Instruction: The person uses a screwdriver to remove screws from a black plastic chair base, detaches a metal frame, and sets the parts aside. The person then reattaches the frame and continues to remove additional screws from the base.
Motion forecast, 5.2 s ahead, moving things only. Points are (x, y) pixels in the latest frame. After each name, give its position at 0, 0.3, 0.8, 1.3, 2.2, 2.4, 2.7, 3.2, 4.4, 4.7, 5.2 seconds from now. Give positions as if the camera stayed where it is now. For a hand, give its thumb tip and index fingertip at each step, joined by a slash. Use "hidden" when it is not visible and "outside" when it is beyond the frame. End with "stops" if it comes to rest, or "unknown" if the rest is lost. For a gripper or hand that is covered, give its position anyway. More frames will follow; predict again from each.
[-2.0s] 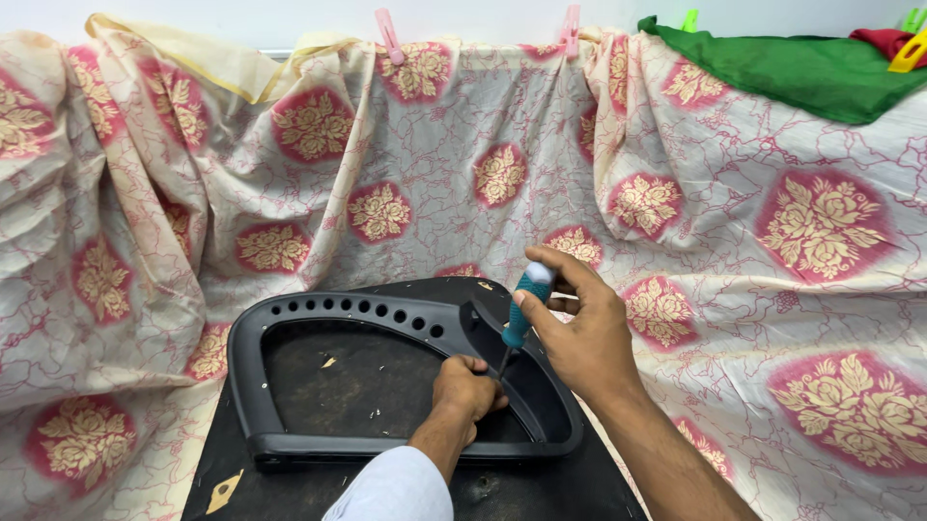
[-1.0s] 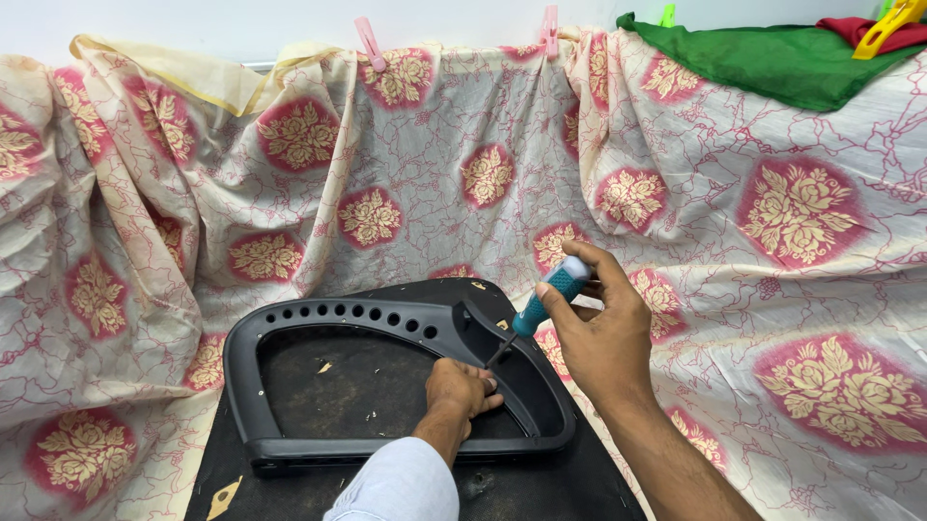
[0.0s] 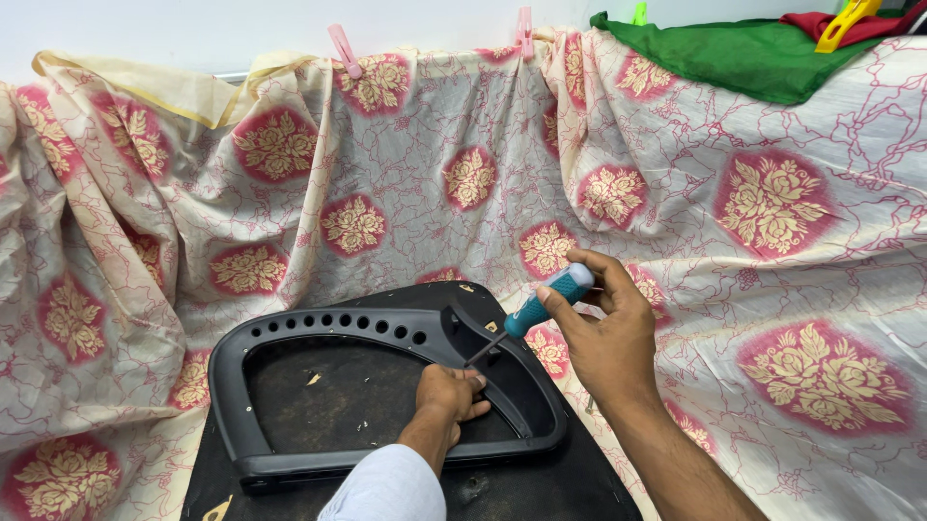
teal-handled screwdriver: (530, 314) (530, 315) (537, 310) (502, 326) (450, 295) (433, 287) (421, 298) (425, 292) (406, 272) (384, 269) (388, 270)
left hand: (478, 381)/(481, 382) (482, 380)/(483, 380) (489, 397)/(486, 395) (383, 383)/(381, 379) (391, 356)/(406, 355) (390, 358)/(404, 353) (397, 355)/(406, 354) (399, 358)/(400, 355) (394, 352)/(399, 354) stops
right hand: (542, 293)/(568, 256) (543, 294)/(568, 259) (552, 291)/(575, 255) (513, 307)/(535, 271) (455, 275)/(476, 240) (438, 272)/(456, 239) (422, 283)/(438, 250) (431, 274)/(450, 241) (391, 248)/(397, 223) (373, 248)/(375, 209) (375, 244)/(377, 203)

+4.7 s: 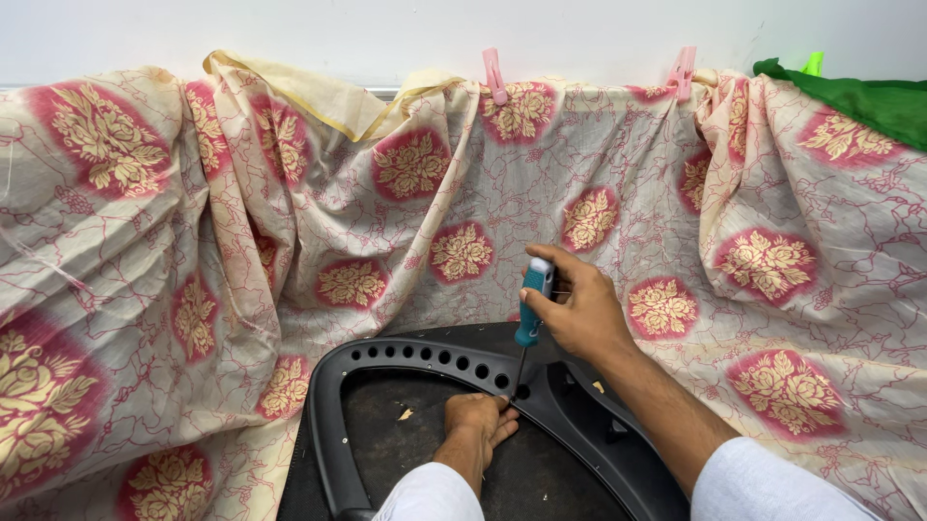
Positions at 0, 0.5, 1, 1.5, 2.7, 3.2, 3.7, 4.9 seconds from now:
right hand: (523, 294)/(529, 250) (529, 291)/(536, 244) (545, 283)/(545, 243) (536, 282)/(539, 245) (531, 286)/(534, 243) (521, 284)/(527, 257) (524, 290)/(528, 258) (549, 292)/(545, 261)

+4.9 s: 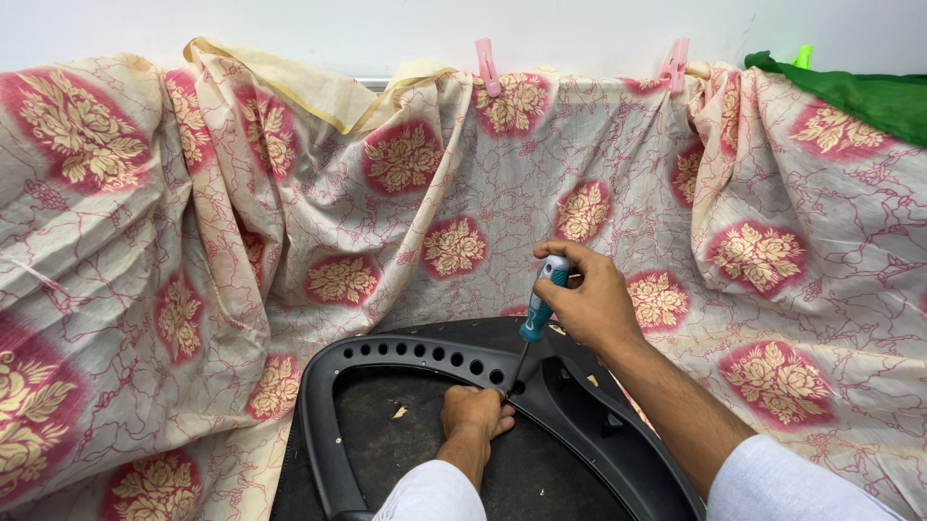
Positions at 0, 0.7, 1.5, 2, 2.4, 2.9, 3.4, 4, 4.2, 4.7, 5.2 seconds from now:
right hand: (540, 285)/(536, 253) (529, 270)/(530, 256) (532, 272)/(534, 260) (527, 271)/(536, 260) (524, 272)/(528, 256) (502, 274)/(514, 257) (509, 271)/(514, 242) (506, 282)/(523, 254) (505, 279)/(517, 253) (507, 279)/(520, 253) (517, 280)/(530, 244)

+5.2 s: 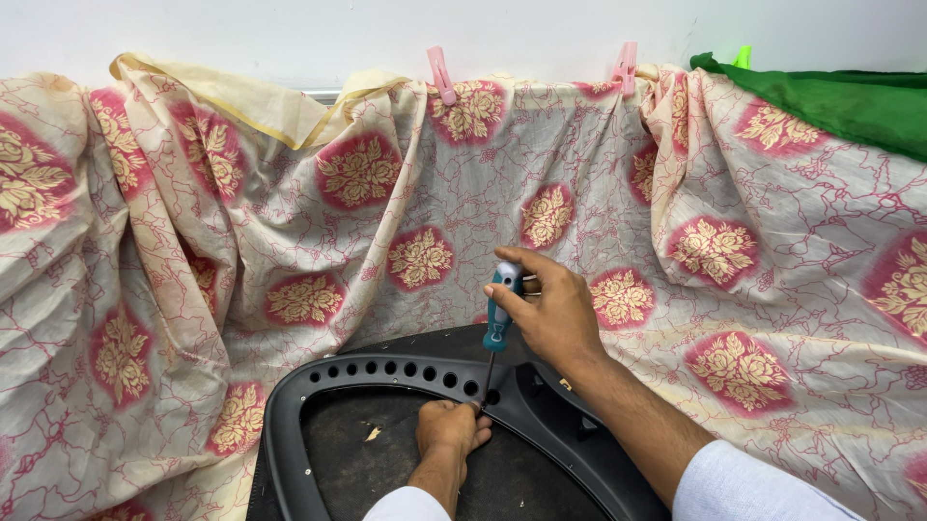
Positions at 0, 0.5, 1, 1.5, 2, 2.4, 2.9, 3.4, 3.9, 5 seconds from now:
teal-handled screwdriver: (497, 324) (489, 329) (479, 330) (480, 326) (485, 324) (486, 324) (491, 322) (475, 326) stops
right hand: (488, 291)/(499, 253) (476, 290)/(477, 265) (454, 292)/(458, 268) (463, 291)/(460, 258) (463, 282)/(477, 250) (473, 282)/(473, 255) (483, 282)/(478, 248) (463, 287)/(458, 256) (458, 293)/(451, 259) (452, 299)/(458, 268)

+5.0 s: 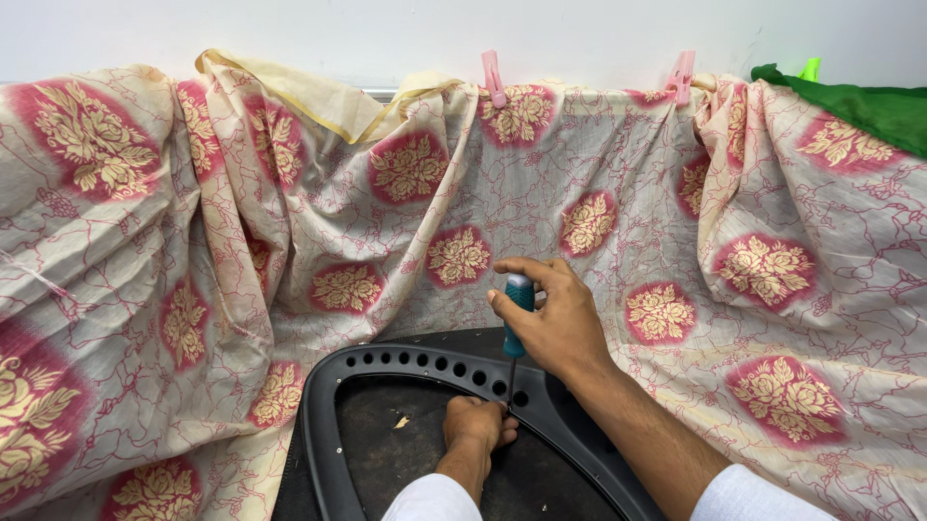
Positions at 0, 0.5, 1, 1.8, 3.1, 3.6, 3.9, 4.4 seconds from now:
teal-handled screwdriver: (514, 333) (515, 334) (521, 330) (510, 329) (619, 402) (582, 391) (554, 365) (507, 330)
left hand: (499, 407)/(503, 413) (495, 406)/(499, 411) (495, 408)/(498, 411) (497, 404)/(502, 410) (501, 426)/(495, 436) (453, 433)/(452, 434) (417, 392)/(429, 390) (425, 406)/(437, 396)
right hand: (493, 298)/(500, 268) (500, 298)/(503, 267) (518, 300)/(514, 261) (504, 303)/(500, 254) (671, 393)/(674, 388) (625, 377)/(629, 372) (587, 347)/(596, 340) (530, 310)/(541, 289)

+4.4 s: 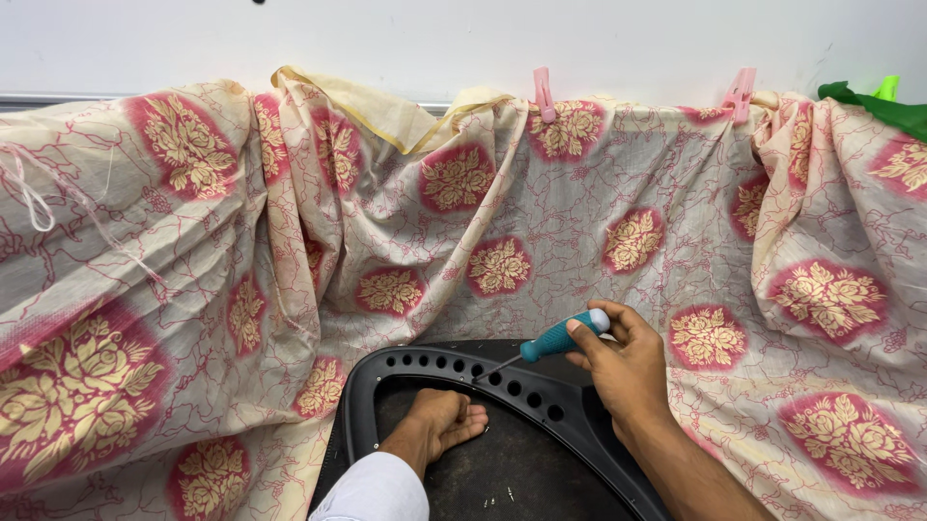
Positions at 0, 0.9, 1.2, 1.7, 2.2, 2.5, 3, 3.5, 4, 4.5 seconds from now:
teal-handled screwdriver: (550, 343) (499, 324) (499, 326) (491, 320) (476, 328) (489, 322) (482, 317) stops
left hand: (462, 413)/(474, 404) (452, 372)/(462, 380) (448, 376)/(460, 385) (449, 375)/(460, 383) (452, 376)/(464, 385) stops
right hand: (575, 325)/(587, 304) (504, 307)/(521, 268) (508, 312)/(508, 265) (496, 299)/(501, 253) (477, 315)/(472, 275) (495, 299)/(493, 259) (483, 291)/(493, 257) (477, 271)/(493, 253) (477, 280)/(489, 255) (472, 274)/(488, 260)

